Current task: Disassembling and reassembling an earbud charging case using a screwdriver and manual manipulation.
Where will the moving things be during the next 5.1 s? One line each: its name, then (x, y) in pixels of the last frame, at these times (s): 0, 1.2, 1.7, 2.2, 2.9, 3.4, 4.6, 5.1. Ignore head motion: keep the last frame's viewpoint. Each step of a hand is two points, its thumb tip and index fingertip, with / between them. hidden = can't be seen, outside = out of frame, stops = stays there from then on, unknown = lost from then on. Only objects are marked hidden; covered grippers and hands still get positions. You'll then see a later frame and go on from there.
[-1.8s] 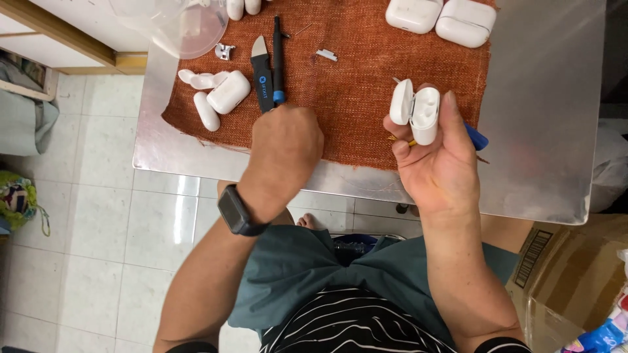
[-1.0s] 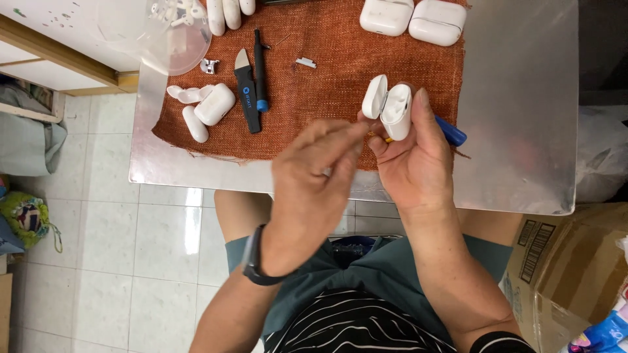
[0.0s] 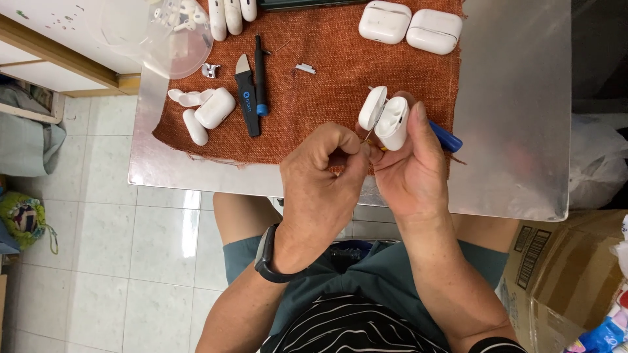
white earbud case body: (392, 124) (395, 124) (388, 130) (385, 139) (384, 143) (376, 147) (376, 158) (385, 156)
white earbud case lid: (372, 108) (376, 108) (371, 114) (370, 127) (367, 133) (359, 131) (362, 146) (368, 143)
thin metal hinge pin: (368, 135) (367, 136) (361, 139) (360, 151) (352, 156) (347, 158) hidden (365, 163)
left hand: (359, 148)/(352, 168) (360, 150)/(351, 166) (357, 148)/(337, 167) (354, 162)/(329, 170) (352, 161)/(341, 165) (345, 166)/(349, 175) (352, 170)/(337, 177) (363, 171)/(370, 171)
right hand: (421, 108)/(397, 98) (422, 109)/(400, 108) (414, 117)/(395, 104) (408, 126)/(397, 105) (409, 135)/(391, 120) (396, 138)/(384, 118) (393, 150)/(384, 139) (401, 147)/(395, 136)

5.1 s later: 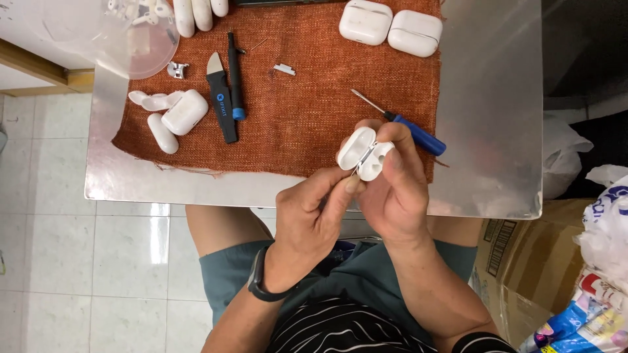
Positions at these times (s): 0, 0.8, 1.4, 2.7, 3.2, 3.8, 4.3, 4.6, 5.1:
white earbud case body: (375, 162) (370, 172) (380, 166) (379, 169) (354, 150) (342, 137) (324, 154) (318, 146) (345, 151)
white earbud case lid: (355, 148) (351, 156) (242, 131) stops
thin metal hinge pin: (355, 171) (349, 178) hidden (368, 180) (337, 166) (354, 152) (346, 152) (335, 136) (363, 140)
left hand: (354, 179)/(361, 179) (337, 180)/(350, 198) (350, 175)/(355, 172) (359, 190)/(368, 185) (336, 172)/(345, 173) (344, 160)/(355, 171) (332, 161)/(301, 122) (334, 153)/(286, 112) (261, 170)/(239, 155)
right hand: (392, 153)/(384, 141) (385, 167)/(380, 154) (387, 166)/(387, 142) (392, 164)/(383, 148) (363, 163)/(357, 105) (361, 132)/(334, 110) (347, 132)/(321, 145) (343, 159)/(335, 123) (358, 156)/(348, 126)

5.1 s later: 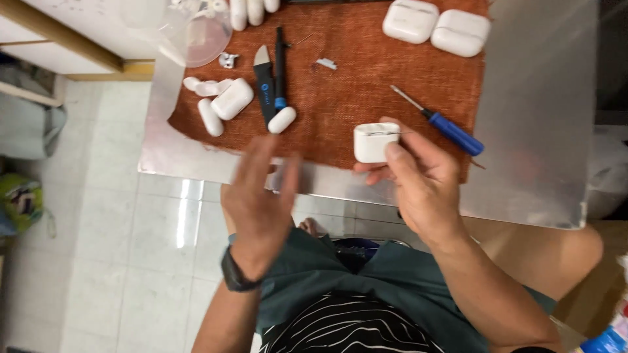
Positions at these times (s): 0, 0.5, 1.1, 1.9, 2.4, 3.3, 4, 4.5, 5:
white earbud case body: (376, 143) (380, 149) (385, 151) (374, 161) (370, 166) (368, 165) (371, 162) stops
white earbud case lid: (282, 120) (290, 114) (310, 129) (360, 133) (363, 139) (363, 142) (369, 136) (360, 138) (363, 136)
thin metal hinge pin: (394, 133) (402, 136) (410, 135) (388, 137) (381, 137) (375, 140) stops
left hand: (294, 156)/(275, 139) (290, 124)/(291, 111) (319, 124)/(321, 114) (357, 141)/(369, 118) (361, 148)/(366, 126) (359, 144)/(352, 147) (358, 150)/(360, 131) (352, 144)/(351, 129) (354, 146)/(353, 132)
right hand: (389, 148)/(381, 119) (399, 154)/(390, 122) (401, 156)/(393, 124) (389, 159)/(381, 131) (384, 162)/(381, 130) (378, 161)/(375, 132) stops

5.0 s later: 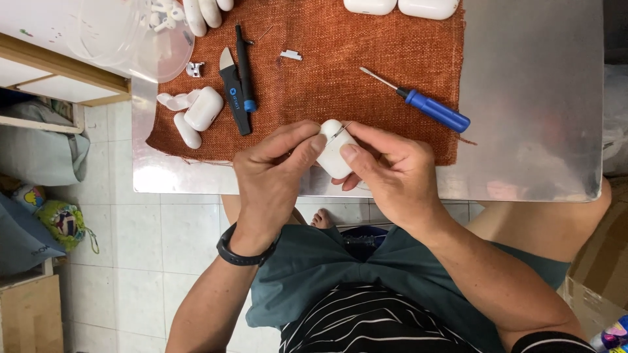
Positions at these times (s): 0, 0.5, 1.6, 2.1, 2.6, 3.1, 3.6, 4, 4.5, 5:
white earbud case body: (338, 155) (339, 150) (339, 156) (340, 159) (346, 157) (343, 159) (349, 154) (353, 146) (355, 142) (360, 144)
left hand: (320, 142)/(317, 127) (351, 172)/(316, 124) (355, 174)/(319, 125) (353, 172)/(319, 131) (362, 178)/(325, 129) (362, 184)/(324, 130) (354, 185)/(328, 126) (340, 168)/(327, 129) (342, 172)/(325, 126) (336, 167)/(327, 127)
right hand: (344, 152)/(345, 122) (348, 148)/(360, 98) (352, 147)/(342, 133) (353, 149)/(339, 138) (359, 152)/(358, 127) (362, 148)/(349, 135) (365, 151)/(371, 113) (351, 160)/(360, 119) (344, 158)/(361, 119) (345, 158)/(359, 123)

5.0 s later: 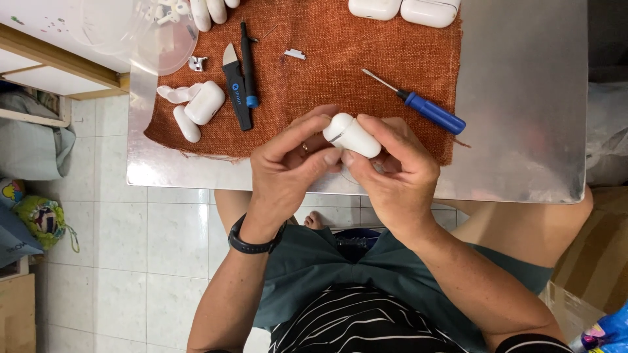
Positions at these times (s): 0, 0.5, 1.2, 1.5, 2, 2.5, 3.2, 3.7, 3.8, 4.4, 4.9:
white earbud case body: (360, 140) (361, 142) (363, 138) (360, 139) (363, 148) (358, 148) (346, 152) (347, 149) (348, 150) (344, 146) (347, 142)
white earbud case lid: (338, 127) (338, 130) (331, 127) (333, 144) (352, 172) (346, 172) (340, 175) (335, 170) (334, 168) (317, 153) (317, 141)
left hand: (336, 161)/(329, 122) (334, 148)/(330, 118) (336, 145)/(316, 110) (331, 147)/(331, 132) (341, 185)/(351, 178) (342, 181)/(341, 176) (322, 180)/(328, 177) (317, 169)/(324, 168) (318, 167)/(324, 167) (311, 149)/(312, 149) (331, 172)/(322, 118)
right hand: (345, 154)/(360, 120) (351, 154)/(367, 113) (350, 152)/(366, 118) (347, 153)/(356, 124) (343, 165)/(357, 125) (340, 160)/(356, 122) (333, 166)/(342, 127) (334, 157)/(342, 128) (338, 157)/(346, 127) (343, 172)/(353, 127) (339, 167)/(359, 119)

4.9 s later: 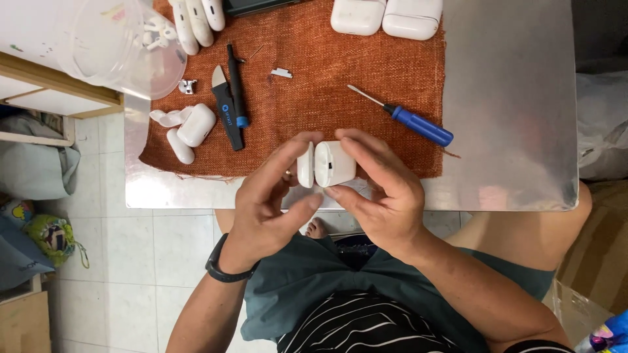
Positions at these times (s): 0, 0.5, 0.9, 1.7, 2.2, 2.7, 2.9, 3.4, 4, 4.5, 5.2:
white earbud case body: (335, 164) (330, 170) (337, 172) (342, 173) (343, 167) (347, 165) (345, 166) (344, 152) (332, 168) (317, 137) (305, 134)
white earbud case lid: (305, 165) (301, 170) (316, 171) (327, 155) (327, 148) (334, 142) (334, 143) (324, 159) (305, 160) (303, 111) (294, 110)
blue-handled screwdriver: (418, 125) (418, 125) (418, 125) (418, 125) (418, 125) (418, 125) (418, 125) (418, 125) (418, 125) (418, 125) (336, 145)
left hand: (320, 195)/(308, 143) (310, 198)/(303, 148) (319, 198)/(318, 148) (314, 176)/(325, 136) (319, 167)/(320, 124) (322, 157)/(325, 123) (322, 157)/(323, 123) (324, 159)/(332, 123) (337, 198)/(307, 122) (314, 150)/(281, 91) (309, 149)/(279, 100)
right hand: (329, 187)/(345, 141) (320, 190)/(334, 154) (331, 190)/(337, 155) (362, 157)/(334, 146) (361, 156)/(337, 142) (370, 146)/(338, 148) (370, 148)/(338, 142) (355, 172)/(353, 128) (325, 184)/(339, 147) (393, 133)/(410, 108) (356, 157)/(344, 152)

